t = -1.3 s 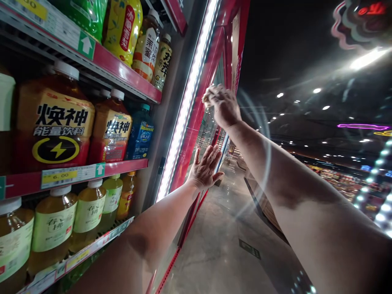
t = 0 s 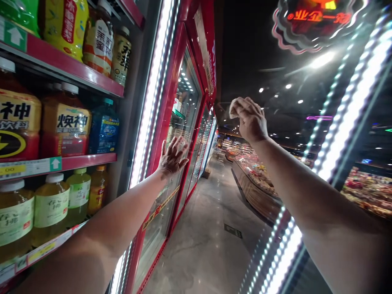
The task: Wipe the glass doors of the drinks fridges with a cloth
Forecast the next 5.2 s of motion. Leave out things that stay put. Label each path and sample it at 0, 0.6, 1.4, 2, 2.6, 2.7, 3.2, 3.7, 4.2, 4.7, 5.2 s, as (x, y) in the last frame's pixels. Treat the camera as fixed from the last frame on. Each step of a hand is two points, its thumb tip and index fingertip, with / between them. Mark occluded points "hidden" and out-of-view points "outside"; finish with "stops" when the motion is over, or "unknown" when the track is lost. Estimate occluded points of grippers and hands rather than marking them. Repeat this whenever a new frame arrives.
small pale cleaning cloth: (235, 108) (267, 114) (314, 117) (313, 116) (298, 104) (309, 98) (279, 95) (242, 111) (234, 102) (230, 89) (213, 89)
left hand: (188, 158)/(189, 145) (209, 137)/(203, 117) (222, 135)/(222, 113) unknown
right hand: (237, 115)/(229, 104) (273, 120)/(263, 109) (321, 123)/(313, 112) (321, 121)/(310, 110) (303, 111)/(292, 101) (310, 102)/(302, 91) (285, 99)/(277, 88) (251, 112)/(239, 104) (239, 105)/(230, 95) (232, 92)/(225, 82) (214, 90)/(209, 80)

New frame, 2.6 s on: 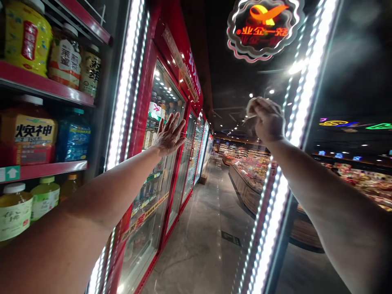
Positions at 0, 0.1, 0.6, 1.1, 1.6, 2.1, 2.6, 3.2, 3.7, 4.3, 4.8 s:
small pale cleaning cloth: (252, 107) (260, 101) (236, 99) (205, 115) (197, 107) (192, 95) (177, 96) (149, 101) (141, 91) (142, 79) (158, 93)
right hand: (256, 112)/(247, 104) (261, 105)/(254, 95) (240, 103)/(234, 93) (211, 115)/(201, 109) (201, 109)/(192, 101) (192, 98)/(187, 90) (177, 98)/(173, 89) (151, 102)/(142, 94) (143, 95)/(132, 89) (141, 78)/(136, 75) (164, 94)/(151, 86)

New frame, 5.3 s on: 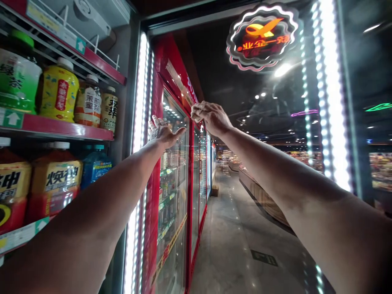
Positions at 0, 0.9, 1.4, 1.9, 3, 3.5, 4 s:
small pale cleaning cloth: (197, 113) (237, 107) (269, 98) (306, 88) (289, 87) (258, 91) (233, 95)
right hand: (201, 115)/(189, 109) (242, 110)/(229, 104) unknown

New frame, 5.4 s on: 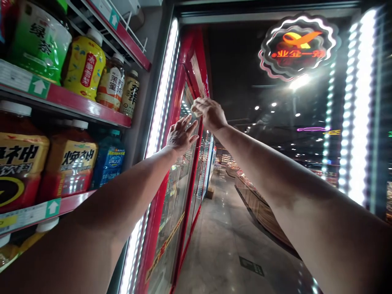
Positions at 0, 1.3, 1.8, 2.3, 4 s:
small pale cleaning cloth: (197, 108) (173, 96) (184, 94) (205, 102) (303, 109)
left hand: (198, 135)/(198, 122) (198, 135)/(187, 123) (197, 135)/(194, 119) (197, 136)/(194, 120) (195, 135)/(189, 119)
right hand: (199, 108)/(192, 99) (173, 92)/(169, 88) (187, 93)/(181, 89) (211, 101)/(204, 97) (314, 112)/(303, 102)

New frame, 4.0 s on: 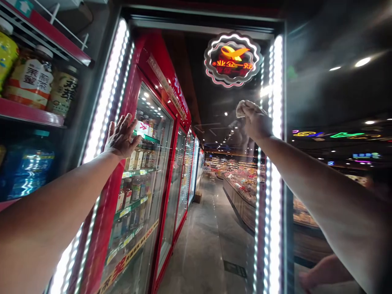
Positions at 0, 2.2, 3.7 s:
small pale cleaning cloth: (241, 109) (188, 77) (125, 80)
left hand: (140, 135)/(136, 119) (141, 133)/(139, 121) (134, 120)/(135, 121)
right hand: (248, 112)/(241, 103) (184, 77)/(180, 75) (125, 81)/(121, 80)

